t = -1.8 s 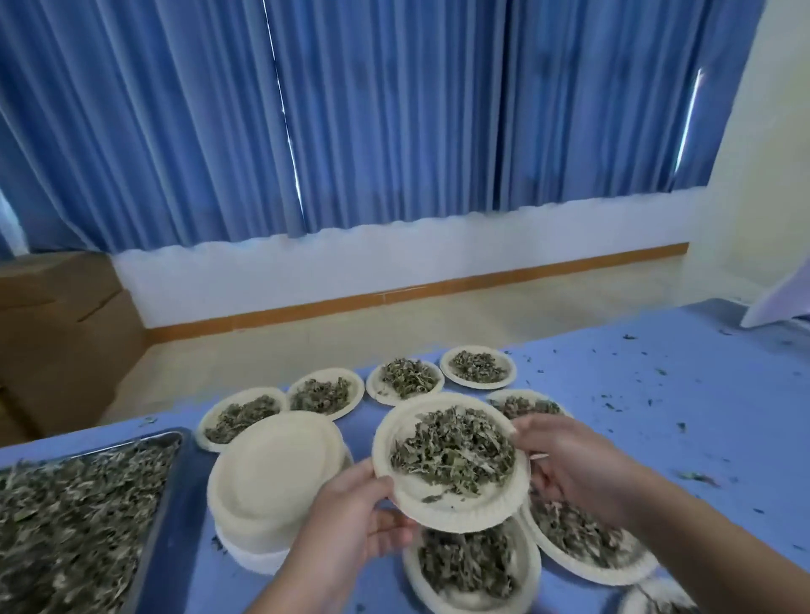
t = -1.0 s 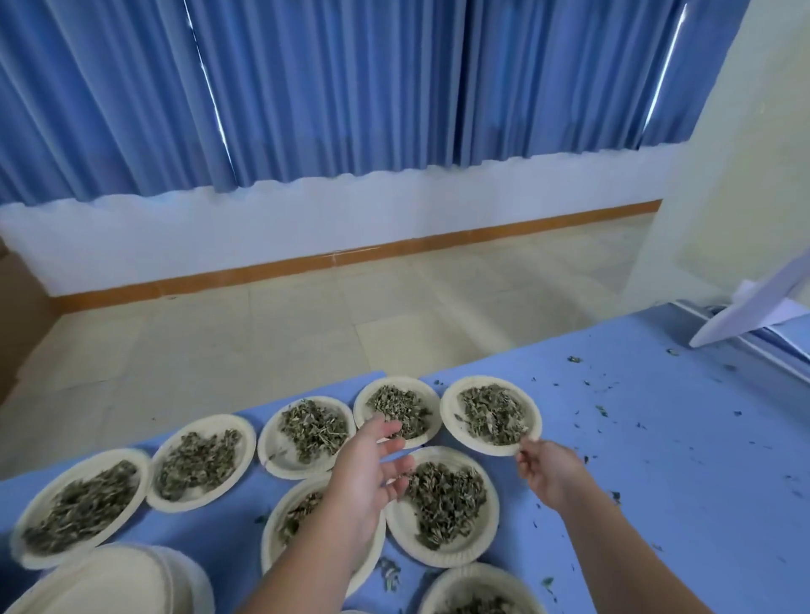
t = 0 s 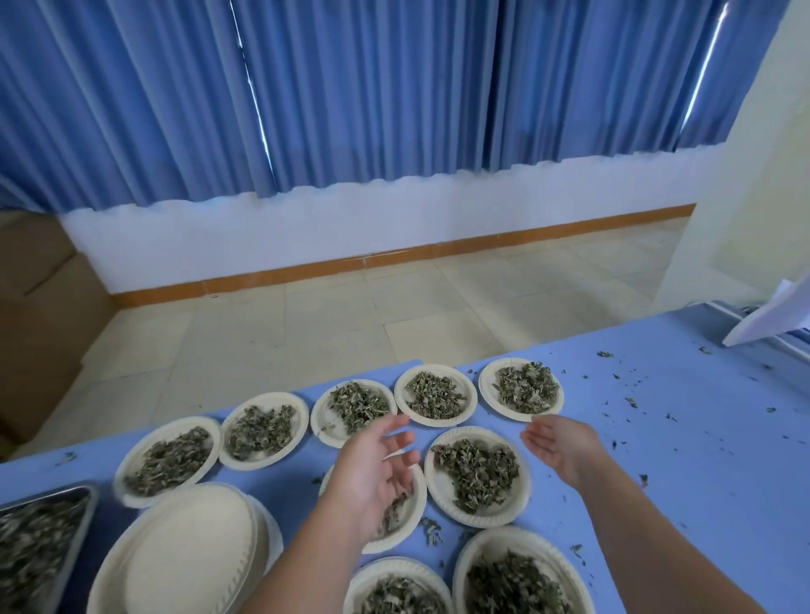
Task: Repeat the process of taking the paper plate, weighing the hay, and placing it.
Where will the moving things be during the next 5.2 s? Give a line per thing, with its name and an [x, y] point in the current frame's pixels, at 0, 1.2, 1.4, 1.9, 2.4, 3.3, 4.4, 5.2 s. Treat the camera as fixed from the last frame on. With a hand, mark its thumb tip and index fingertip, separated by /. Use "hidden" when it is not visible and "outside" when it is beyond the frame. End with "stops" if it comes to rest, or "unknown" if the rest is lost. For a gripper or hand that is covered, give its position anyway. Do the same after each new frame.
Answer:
beige paper plate: [175, 555] [175, 555] [175, 555] [173, 560] [149, 581] outside outside outside
left hand: [401, 420]/[412, 423] outside outside outside outside outside outside outside
right hand: [533, 421]/[529, 425] outside outside outside outside outside outside outside

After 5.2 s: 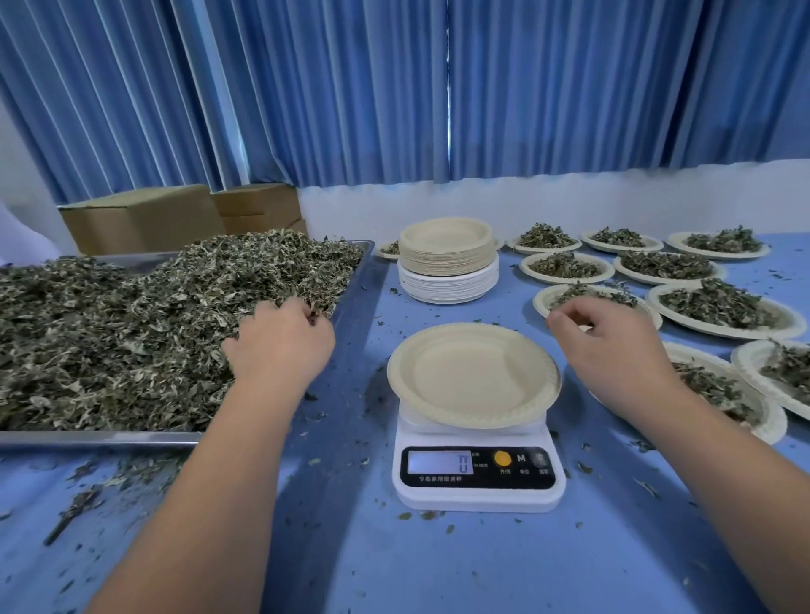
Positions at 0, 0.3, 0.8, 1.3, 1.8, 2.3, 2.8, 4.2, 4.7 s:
handful of dried hay: hidden hidden hidden hidden [275, 377] [358, 273] [484, 347] [472, 378] [472, 378]
handful of dried hay: hidden hidden hidden hidden hidden hidden hidden [283, 368] [262, 350]
left hand: [316, 314]/[308, 315] [317, 328]/[292, 348] [326, 353]/[282, 377] [329, 386]/[284, 417] [305, 367]/[277, 399] [390, 258]/[378, 293] [535, 354]/[521, 317] [273, 366]/[301, 355] [279, 318]/[268, 317]
right hand: [555, 313]/[547, 330] [555, 314]/[544, 329] [548, 317]/[540, 335] [541, 322]/[534, 341] [542, 320]/[535, 338] [545, 317]/[536, 333] [541, 317]/[536, 333] [538, 321]/[533, 340] [540, 322]/[532, 340]

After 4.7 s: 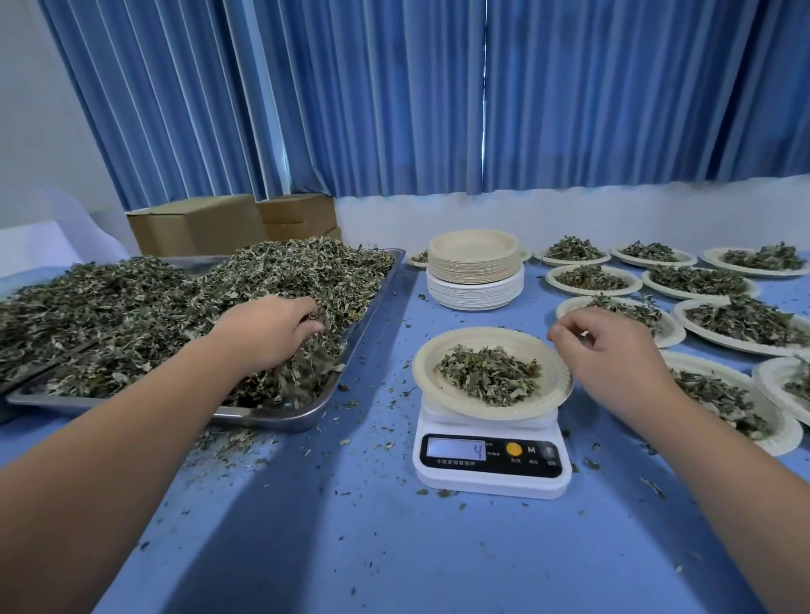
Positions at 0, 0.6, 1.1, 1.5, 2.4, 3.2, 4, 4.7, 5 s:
beige paper plate: [492, 372] [492, 372] [492, 372] [492, 372] [492, 372] [491, 372] [580, 319] outside outside
handful of dried hay: [301, 344] [320, 300] [487, 315] [486, 356] [486, 356] hidden hidden hidden hidden
left hand: [318, 315]/[308, 314] [331, 288]/[333, 290] [508, 290]/[503, 297] [534, 286]/[523, 300] [429, 292]/[450, 302] [413, 346]/[405, 366] [512, 301]/[532, 285] [728, 253]/[754, 238] [721, 263]/[759, 245]
right hand: [555, 327]/[547, 344] [556, 326]/[551, 342] [560, 322]/[560, 345] [555, 323]/[550, 341] [553, 325]/[549, 343] [563, 334]/[555, 342] [654, 307]/[644, 310] outside outside

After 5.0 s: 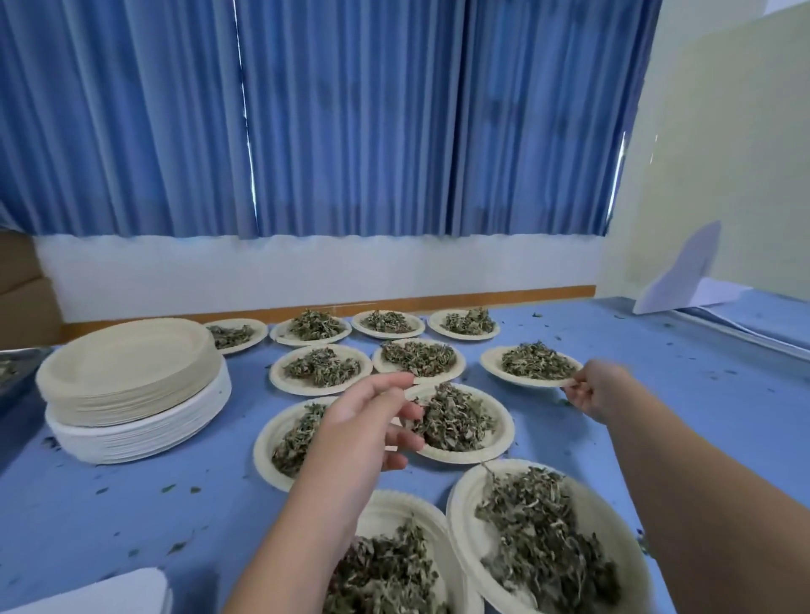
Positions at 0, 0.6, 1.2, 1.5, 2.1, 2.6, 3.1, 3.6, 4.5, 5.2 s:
beige paper plate: [533, 366] [507, 361] [490, 362] stops
beige paper plate: [127, 357] [127, 357] [127, 357] [127, 357] [127, 357] [114, 359] [122, 357] [114, 353] [84, 351] [71, 371]
left hand: [397, 391]/[422, 376] [379, 391]/[404, 375] [289, 346]/[315, 327] outside/[37, 415] outside outside outside outside outside outside
right hand: [577, 380]/[574, 378] [541, 368]/[548, 362] [511, 349]/[504, 352] [390, 348]/[383, 355] [77, 382]/[91, 346] [94, 387]/[90, 404] [111, 393]/[111, 406] [101, 379]/[101, 389] [85, 349]/[107, 365] [99, 333]/[99, 344]

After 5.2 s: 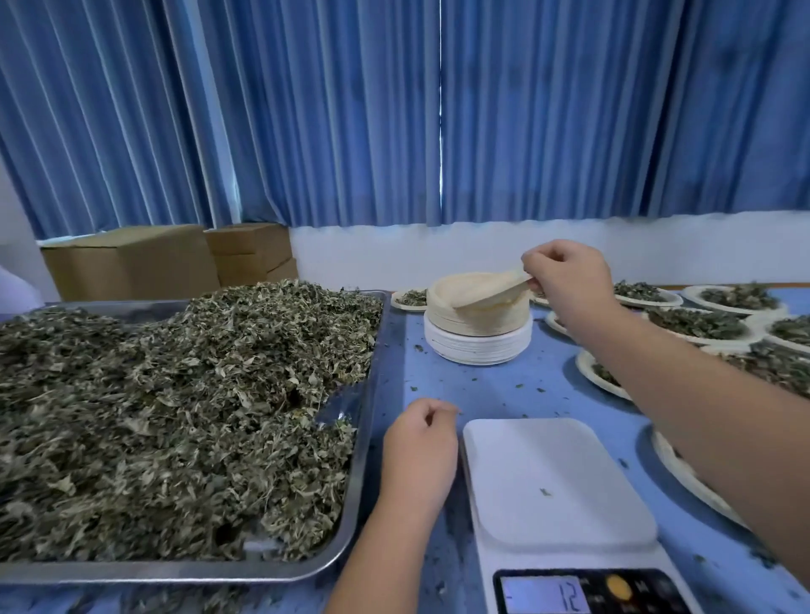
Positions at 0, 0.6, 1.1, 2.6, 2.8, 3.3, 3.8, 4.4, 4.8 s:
beige paper plate: [494, 289] [560, 442] [560, 467] stops
handful of dried hay: hidden hidden hidden hidden hidden hidden hidden [325, 492] [307, 476]
left hand: [442, 412]/[463, 415] [465, 411]/[478, 434] [461, 420]/[464, 406] [358, 373]/[371, 404] [378, 427]/[352, 432] [369, 434]/[332, 465] [386, 451]/[356, 443] [375, 506]/[329, 538] [360, 473]/[328, 522]
right hand: [531, 261]/[524, 269] [615, 404]/[606, 380] [610, 432]/[604, 403] [645, 392]/[641, 405] [642, 391]/[641, 405] [647, 390]/[635, 398] stops

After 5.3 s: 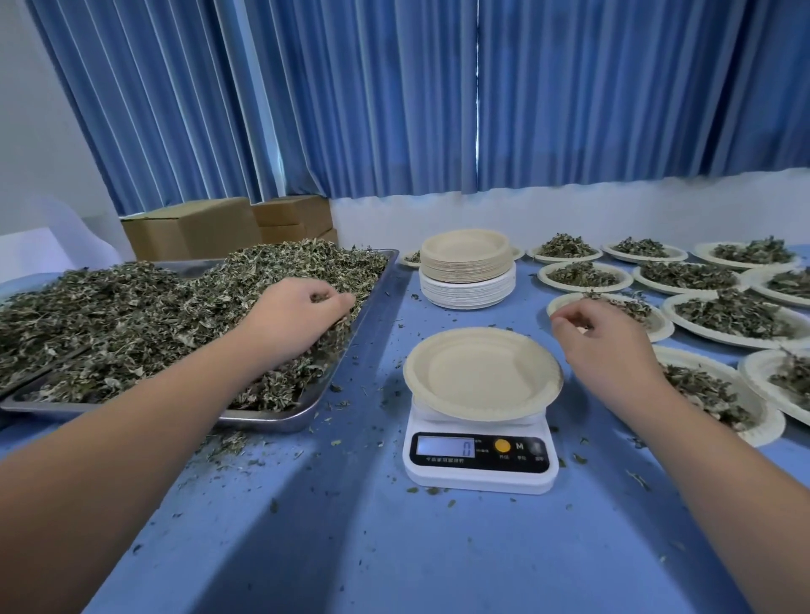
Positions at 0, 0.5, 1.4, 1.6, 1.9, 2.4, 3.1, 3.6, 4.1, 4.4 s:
handful of dried hay: [323, 306] [482, 307] [487, 373] stops
handful of dried hay: hidden hidden hidden hidden hidden hidden [304, 362] [297, 332] [454, 277] [479, 337]
left hand: [353, 288]/[349, 311] [508, 273]/[496, 301] [346, 333]/[337, 333] [340, 342]/[325, 351] [344, 347]/[335, 358] [351, 363]/[325, 371] [333, 354]/[314, 377] [319, 306]/[311, 324] [478, 247]/[467, 272] [512, 288]/[494, 309]
right hand: [558, 317]/[548, 324] [556, 318]/[547, 323] [553, 306]/[556, 339] [556, 307]/[561, 343] [548, 314]/[547, 341] stops

